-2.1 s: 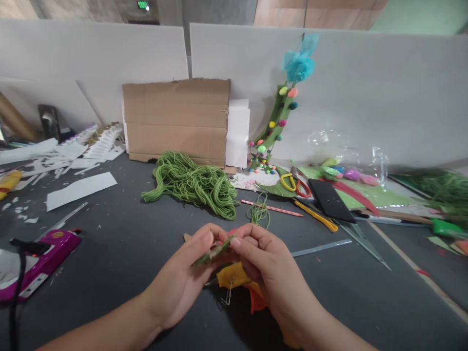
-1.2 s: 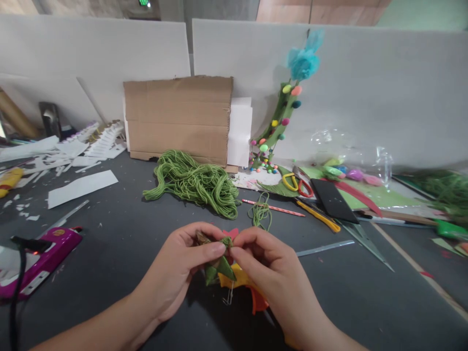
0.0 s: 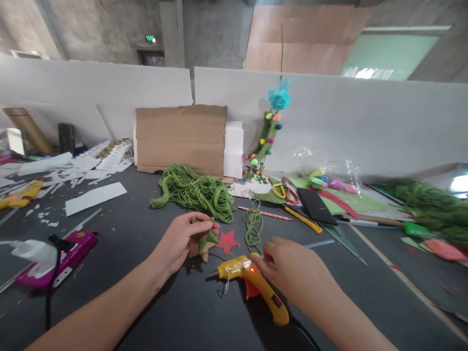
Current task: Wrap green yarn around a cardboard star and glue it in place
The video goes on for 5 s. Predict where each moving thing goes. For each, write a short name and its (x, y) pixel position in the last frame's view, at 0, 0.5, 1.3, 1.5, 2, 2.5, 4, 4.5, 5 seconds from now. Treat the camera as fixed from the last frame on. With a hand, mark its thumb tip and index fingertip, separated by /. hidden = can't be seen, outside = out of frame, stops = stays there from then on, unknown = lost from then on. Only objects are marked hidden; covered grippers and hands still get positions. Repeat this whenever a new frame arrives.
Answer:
green yarn-wrapped cardboard star: (205, 239) (196, 231) (207, 246) (207, 246) (206, 246) (206, 243) (206, 241) (206, 238) (205, 234)
yellow hot glue gun: (249, 274) (251, 260) (269, 243) (269, 245) (269, 247) (271, 244) (243, 269) (245, 263) (248, 258)
left hand: (215, 224)/(210, 221) (209, 216)/(206, 214) (216, 235)/(212, 234) (216, 235)/(212, 233) (217, 234)/(212, 234) (217, 233)/(212, 233) (216, 226)/(209, 226) unknown
right hand: (254, 254)/(266, 265) (257, 274)/(254, 269) (250, 239)/(252, 251) (248, 242)/(253, 256) (247, 244)/(256, 263) (251, 240)/(256, 255) (258, 253)/(257, 256) unknown

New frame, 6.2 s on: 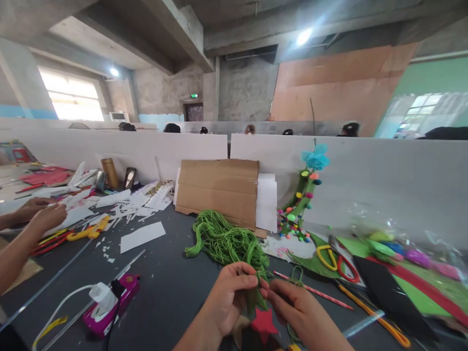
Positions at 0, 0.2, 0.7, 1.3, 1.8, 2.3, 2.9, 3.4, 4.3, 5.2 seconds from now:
green yarn-wrapped cardboard star: (253, 295) (254, 304) outside outside outside outside outside outside outside outside
left hand: (259, 278)/(252, 273) (263, 286)/(255, 279) (264, 332)/(254, 320) (220, 338)/(212, 326) outside outside outside outside outside outside
right hand: (262, 287)/(274, 309) (270, 307)/(279, 329) outside outside outside outside/(265, 348) outside/(274, 346) outside outside outside

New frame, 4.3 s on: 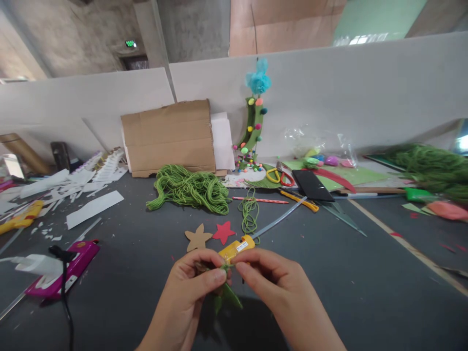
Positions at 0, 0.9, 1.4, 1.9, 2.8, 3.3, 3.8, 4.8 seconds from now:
green yarn-wrapped cardboard star: (224, 292) (231, 323) (216, 290) (220, 308) (224, 300) (223, 303) (222, 300) (219, 300)
left hand: (229, 270)/(222, 266) (243, 314)/(246, 311) (225, 264)/(220, 261) (229, 282)/(224, 276) (236, 281)/(235, 281) (230, 276)/(226, 270) (227, 272)/(221, 271) (228, 277)/(222, 277)
right hand: (237, 263)/(231, 273) (245, 295)/(250, 312) (239, 281)/(232, 293) (238, 271)/(234, 279) (242, 280)/(237, 293) (236, 272)/(235, 284) (229, 266)/(233, 286) (251, 261)/(249, 261)

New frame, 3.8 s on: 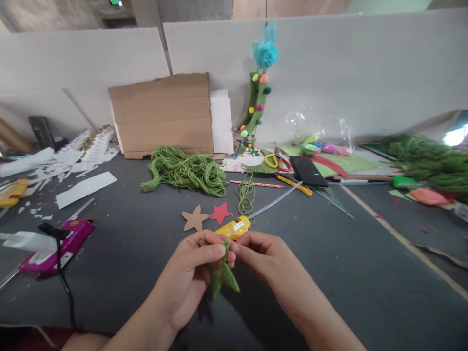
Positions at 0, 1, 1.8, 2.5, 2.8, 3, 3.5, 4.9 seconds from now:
green yarn-wrapped cardboard star: (221, 271) (219, 271) (220, 265) (227, 279) (226, 279) (224, 280) (227, 284) (225, 289)
left hand: (227, 247)/(221, 246) (228, 250)/(222, 250) (227, 241)/(220, 243) (237, 258)/(228, 256) (238, 257)/(229, 257) (234, 256)/(227, 255) (235, 258)/(229, 256) (234, 261)/(230, 262)
right hand: (228, 242)/(231, 259) (251, 236)/(249, 236) (250, 238)/(253, 225) (237, 253)/(234, 248) (233, 248)/(240, 258) (262, 228)/(233, 220) (239, 250)/(238, 249) (242, 257)/(242, 251)

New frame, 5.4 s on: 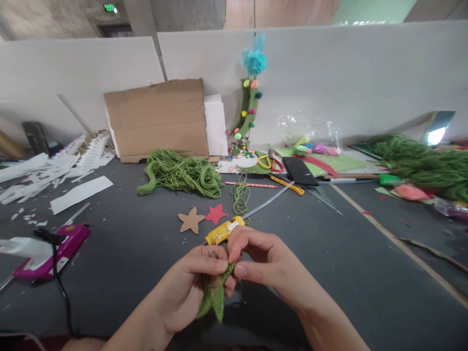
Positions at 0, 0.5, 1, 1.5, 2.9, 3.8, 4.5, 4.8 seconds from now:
green yarn-wrapped cardboard star: (215, 291) (214, 289) (214, 286) (216, 287) (216, 276) (210, 319) (213, 327) (212, 310)
left hand: (230, 265)/(231, 266) (230, 263)/(233, 260) (227, 260)/(225, 262) (228, 260)/(225, 262) (222, 249)/(218, 253) (217, 290)/(210, 281) (222, 289)/(215, 285) (223, 278)/(223, 273)
right hand: (231, 269)/(234, 266) (241, 256)/(231, 251) (239, 249)/(233, 246) (232, 254)/(234, 261) (230, 249)/(219, 241) (226, 289)/(219, 278) (225, 280)/(223, 271) (227, 276)/(218, 271)

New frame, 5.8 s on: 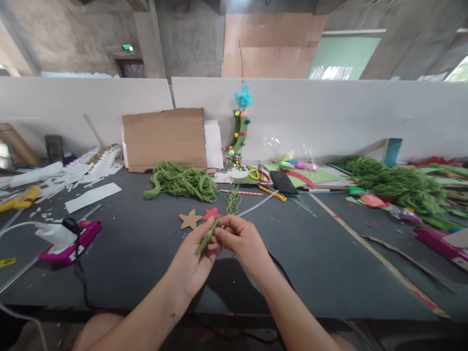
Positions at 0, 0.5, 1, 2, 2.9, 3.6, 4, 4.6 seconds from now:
green yarn-wrapped cardboard star: (208, 237) (203, 241) (212, 234) (220, 247) (220, 253) (222, 243) (218, 250) (214, 259)
left hand: (215, 220)/(214, 225) (210, 218)/(208, 227) (219, 220)/(215, 218) (219, 225)/(216, 225) (247, 269)/(227, 231) (226, 230)/(225, 225) (221, 228)/(219, 231) (225, 237)/(224, 238)
right hand: (213, 229)/(213, 231) (207, 230)/(211, 237) (220, 228)/(221, 229) (224, 224)/(224, 229) (226, 229)/(221, 234) (232, 230)/(229, 236) (227, 229)/(225, 233) (223, 235)/(228, 239)

